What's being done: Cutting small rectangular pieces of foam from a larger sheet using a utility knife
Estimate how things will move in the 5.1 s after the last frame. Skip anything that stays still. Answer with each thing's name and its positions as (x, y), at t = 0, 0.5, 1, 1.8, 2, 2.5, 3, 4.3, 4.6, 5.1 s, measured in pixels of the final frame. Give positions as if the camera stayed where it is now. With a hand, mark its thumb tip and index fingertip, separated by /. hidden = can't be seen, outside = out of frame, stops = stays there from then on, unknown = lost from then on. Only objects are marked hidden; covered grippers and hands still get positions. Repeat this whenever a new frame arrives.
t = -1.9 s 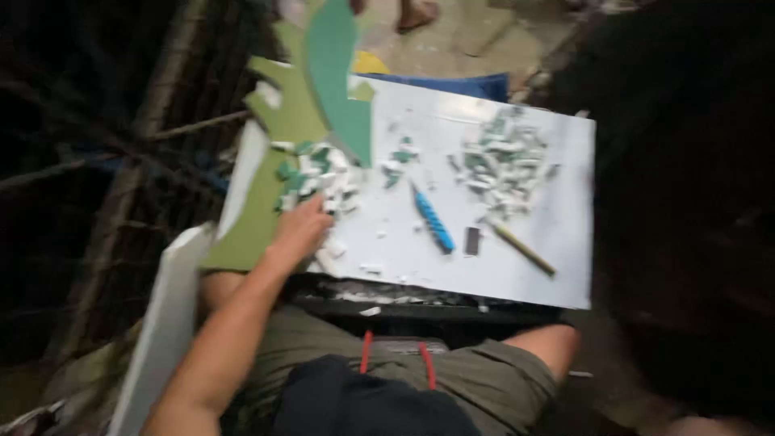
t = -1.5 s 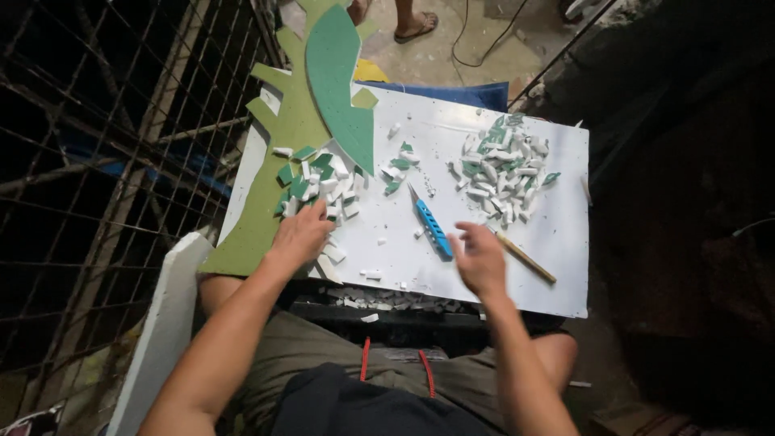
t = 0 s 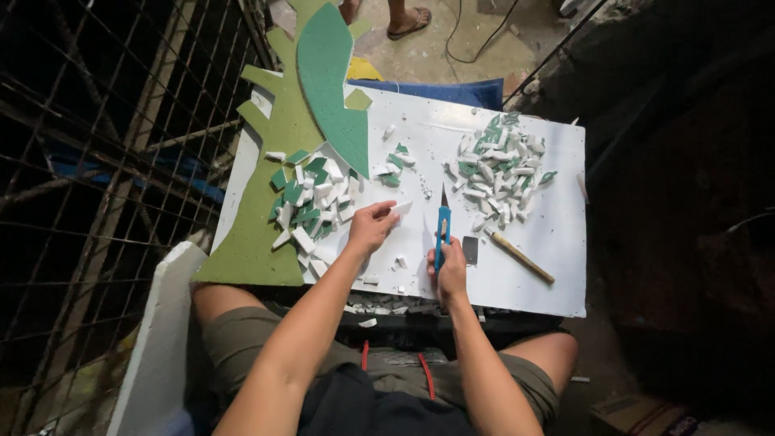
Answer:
blue utility knife: (442, 230) (440, 209) (423, 233) (413, 238) (416, 234) (421, 236) (418, 236) (416, 233) (411, 232) (411, 228)
small green-faced foam piece: (402, 210) (417, 223) (400, 217) (396, 214) stops
left hand: (399, 217)/(394, 203) (415, 238)/(412, 223) (404, 227)/(400, 208) (396, 215)/(393, 207) (395, 213)/(392, 207) (390, 213)/(388, 200) (397, 214)/(387, 208) (401, 214)/(396, 204) (397, 210)/(392, 202) (398, 209)/(394, 202)
right hand: (443, 243)/(436, 236) (422, 224)/(430, 219) (413, 246)/(416, 244) (408, 257)/(410, 251) (411, 255)/(412, 248) (418, 253)/(417, 249) (414, 250)/(413, 247) (413, 255)/(418, 231) (411, 254)/(415, 226) (415, 250)/(412, 223)

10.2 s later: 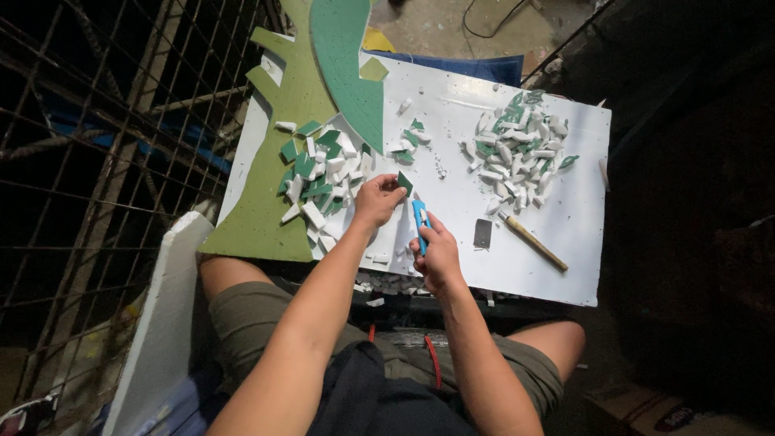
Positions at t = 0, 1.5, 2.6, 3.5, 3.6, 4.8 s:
blue utility knife: (420, 220) (414, 217) (439, 219) (420, 221) (419, 221) (447, 262)
right hand: (423, 227)/(428, 214) (417, 219)/(418, 207) (433, 237)/(441, 223) (420, 246)/(424, 215) (421, 246)/(424, 216) (445, 282)/(449, 257)

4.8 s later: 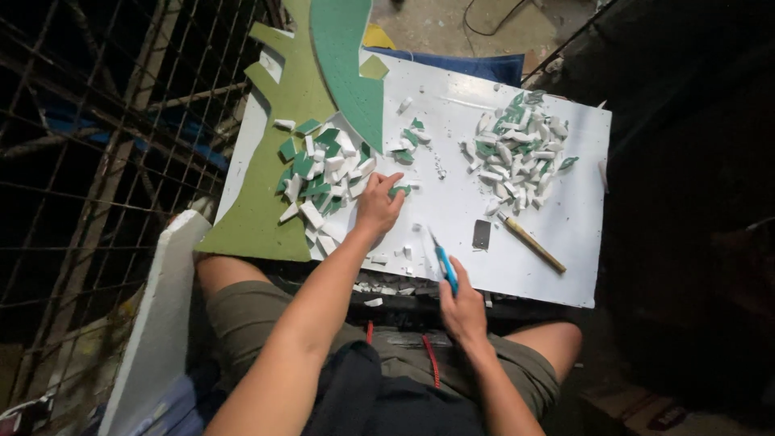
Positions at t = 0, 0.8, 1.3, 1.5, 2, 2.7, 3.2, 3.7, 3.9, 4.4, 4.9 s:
blue utility knife: (444, 263) (447, 227) (442, 197) (441, 192) (436, 216) (432, 227) (421, 225) (418, 223) stops
small green-faced foam piece: (400, 190) (405, 208) (407, 206) (413, 206) (406, 192) (412, 191) (404, 187) stops
left hand: (403, 193)/(403, 177) (413, 220)/(414, 206) (405, 215)/(412, 195) (408, 210)/(412, 197) (409, 200)/(404, 190) (413, 197)/(407, 188) (406, 194)/(401, 177) stops
right hand: (442, 283)/(447, 258) (441, 240)/(442, 232) (422, 207)/(433, 202) (421, 202)/(430, 196) (436, 224)/(433, 220) (428, 242)/(437, 221) (419, 246)/(426, 216) stops

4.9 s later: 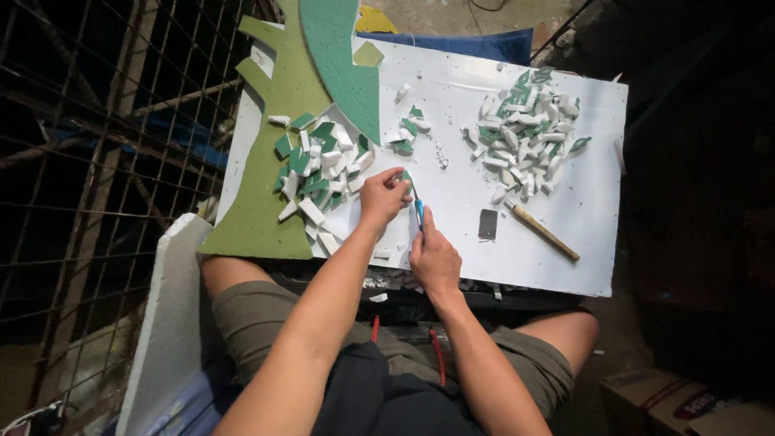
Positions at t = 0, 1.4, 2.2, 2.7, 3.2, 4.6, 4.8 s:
right hand: (419, 235)/(424, 205) (429, 224)/(426, 213) (429, 219)/(418, 212) (424, 218)/(415, 211) (424, 213)/(414, 208) (424, 234)/(431, 212) (414, 231)/(425, 201)

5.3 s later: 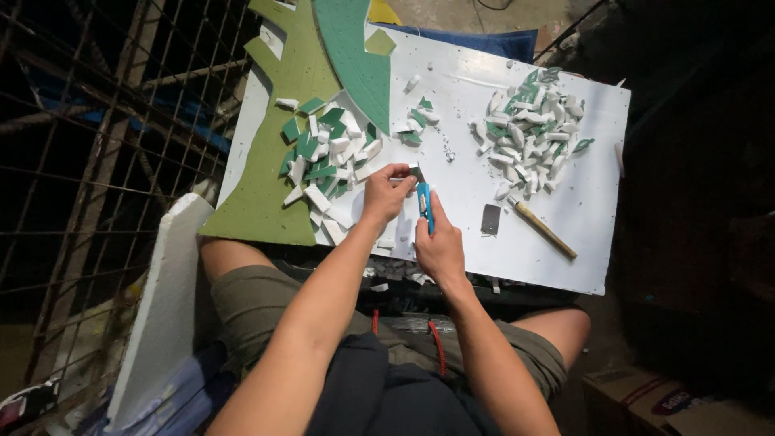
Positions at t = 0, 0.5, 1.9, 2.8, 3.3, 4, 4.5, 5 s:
blue utility knife: (425, 201) (426, 196) (467, 200) (482, 205) (609, 313) (563, 275) (459, 182) (468, 188)
small green-faced foam piece: (414, 171) (415, 173) (410, 158) (436, 134) stops
left hand: (415, 179)/(410, 168) (414, 182)/(411, 170) (413, 158)/(407, 149) (396, 156)/(395, 141) (356, 160)/(354, 156) (422, 207)/(420, 196) (421, 200)/(418, 187) (427, 202)/(422, 188)
right hand: (418, 222)/(428, 192) (423, 215)/(428, 189) (459, 216)/(471, 210) (472, 217)/(480, 215) (595, 312)/(604, 325) (530, 279)/(555, 277) (432, 201)/(443, 199) (434, 200)/(450, 200)

